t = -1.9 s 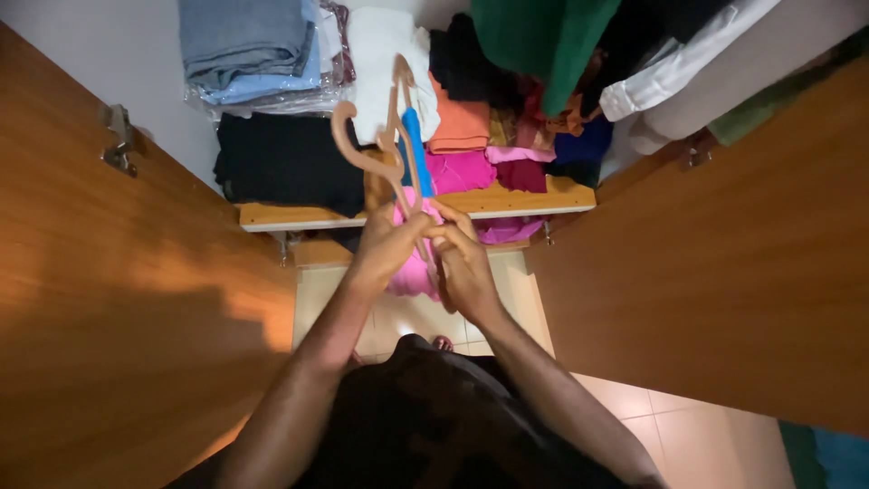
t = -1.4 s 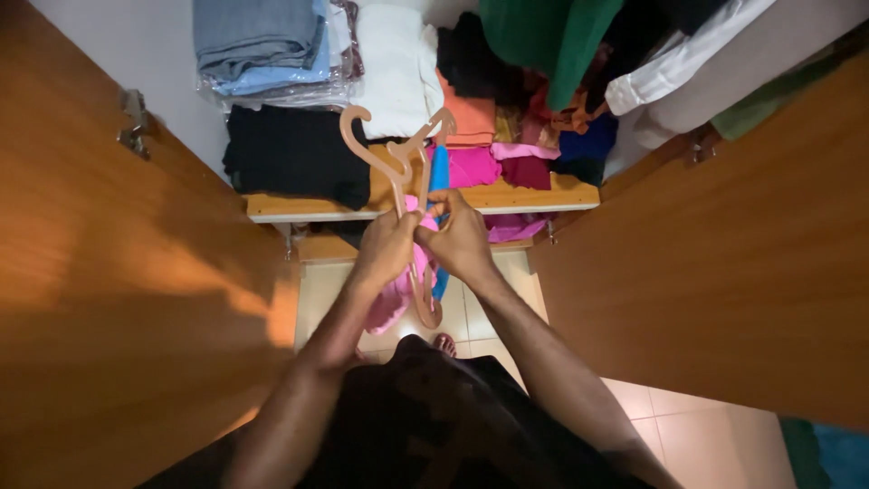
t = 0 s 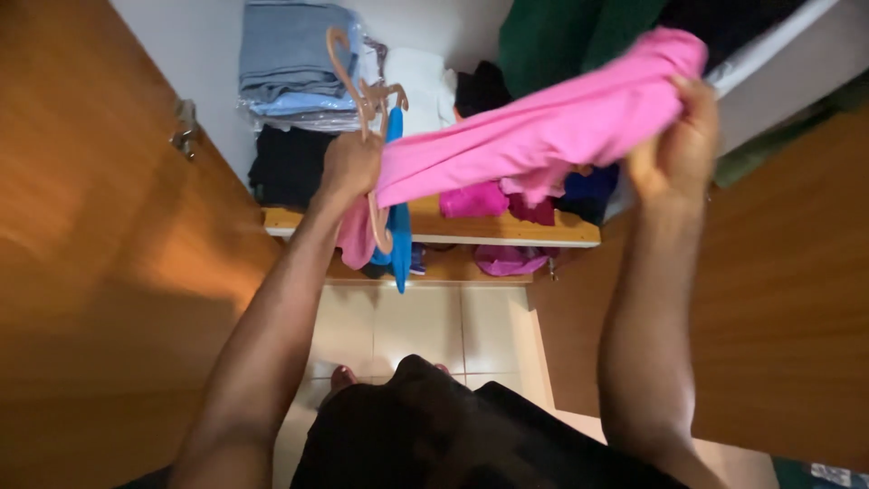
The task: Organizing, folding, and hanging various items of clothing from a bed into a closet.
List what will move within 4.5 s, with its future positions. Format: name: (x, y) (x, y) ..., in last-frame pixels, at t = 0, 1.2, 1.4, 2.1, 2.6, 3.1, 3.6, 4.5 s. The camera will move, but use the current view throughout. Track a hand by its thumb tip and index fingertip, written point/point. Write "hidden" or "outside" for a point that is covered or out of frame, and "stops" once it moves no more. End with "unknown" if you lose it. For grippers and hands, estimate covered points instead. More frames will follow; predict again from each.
pink garment: (536, 136) outside outside outside outside hidden hidden hidden
linked beige plastic hangers: (372, 129) outside outside outside hidden hidden hidden hidden
left hand: (374, 134)/(371, 152) outside outside outside (767, 20)/(815, 30) outside outside outside
right hand: (678, 77)/(667, 57) outside outside outside (851, 167)/outside outside outside outside

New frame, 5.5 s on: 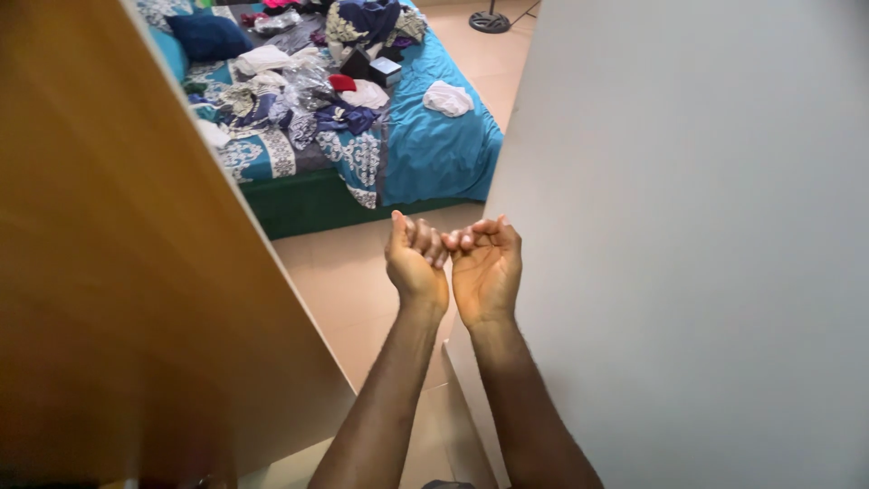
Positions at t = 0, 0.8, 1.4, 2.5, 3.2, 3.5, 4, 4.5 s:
left hand: (394, 211)/(411, 240) (386, 125)/(397, 124) (445, 33)/(454, 33) outside outside outside outside outside
right hand: (510, 220)/(482, 232) (463, 134)/(446, 130) (509, 26)/(487, 30) outside outside outside outside outside

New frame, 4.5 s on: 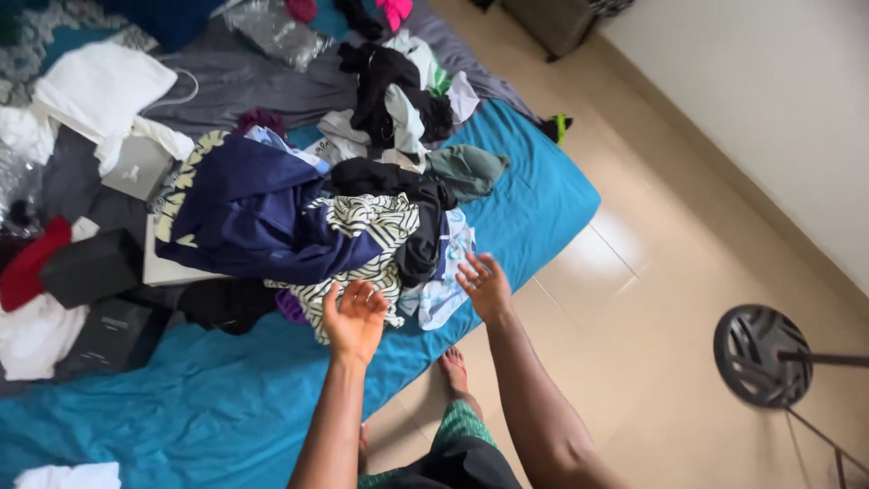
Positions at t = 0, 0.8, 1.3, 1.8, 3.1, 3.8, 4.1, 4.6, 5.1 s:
navy and white striped anchor-print shorts: (445, 276) (451, 282) (429, 328) (405, 344) outside outside outside outside outside
left hand: (334, 284)/(358, 284) (438, 271)/(440, 263) (432, 308)/(425, 294) (380, 348)/(366, 349) outside outside outside unknown
right hand: (492, 253)/(481, 253) (469, 308)/(458, 308) (440, 303)/(424, 286) (444, 281)/(428, 267) outside outside outside outside outside

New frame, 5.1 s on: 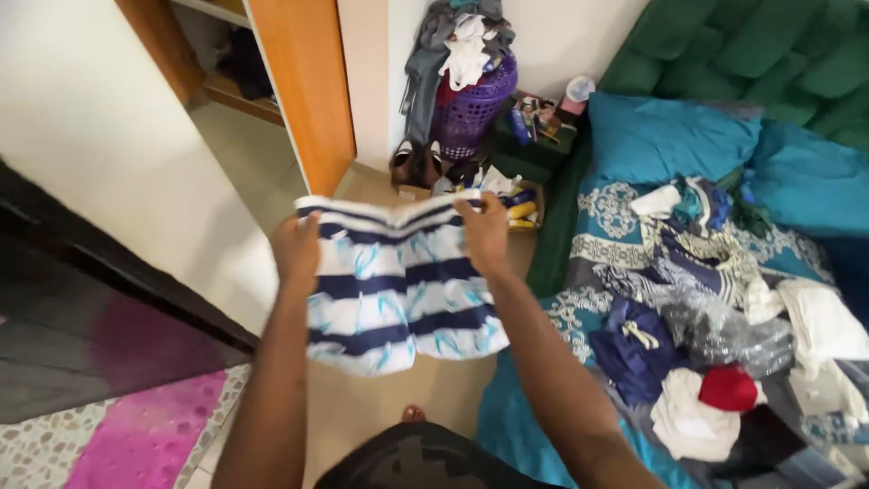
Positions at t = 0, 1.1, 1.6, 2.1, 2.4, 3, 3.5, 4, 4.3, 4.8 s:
navy and white striped anchor-print shorts: (401, 283) (231, 79) (234, 143) (161, 50) outside outside outside outside stops
left hand: (319, 218)/(317, 236) (170, 58)/(172, 69) (213, 156)/(211, 172) (147, 70)/(152, 68) outside outside outside outside outside outside
right hand: (454, 207)/(461, 208) (249, 68)/(239, 67) (231, 115)/(235, 105) (188, 53)/(191, 44) outside outside outside outside outside outside

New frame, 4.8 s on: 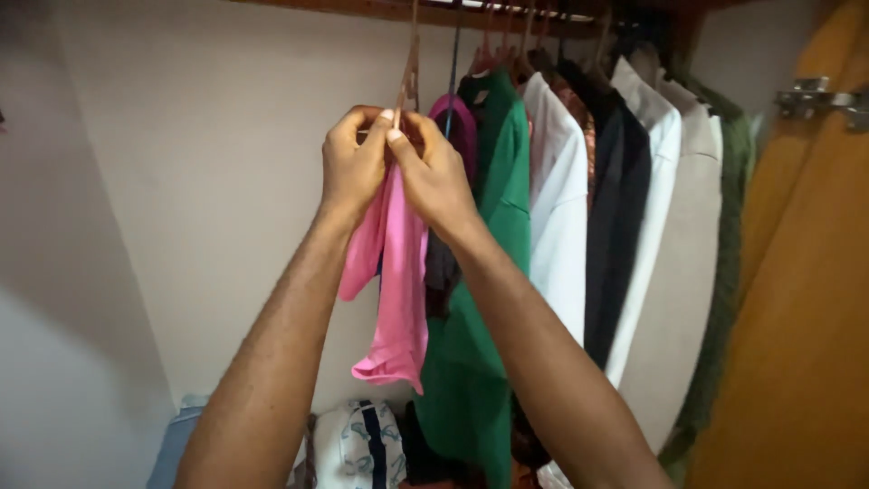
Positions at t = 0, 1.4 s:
pink garment: (394, 265) (397, 283)
left hand: (382, 108)/(388, 110) (421, 125)/(409, 125)
right hand: (394, 130)/(404, 109) (481, 124)/(489, 107)

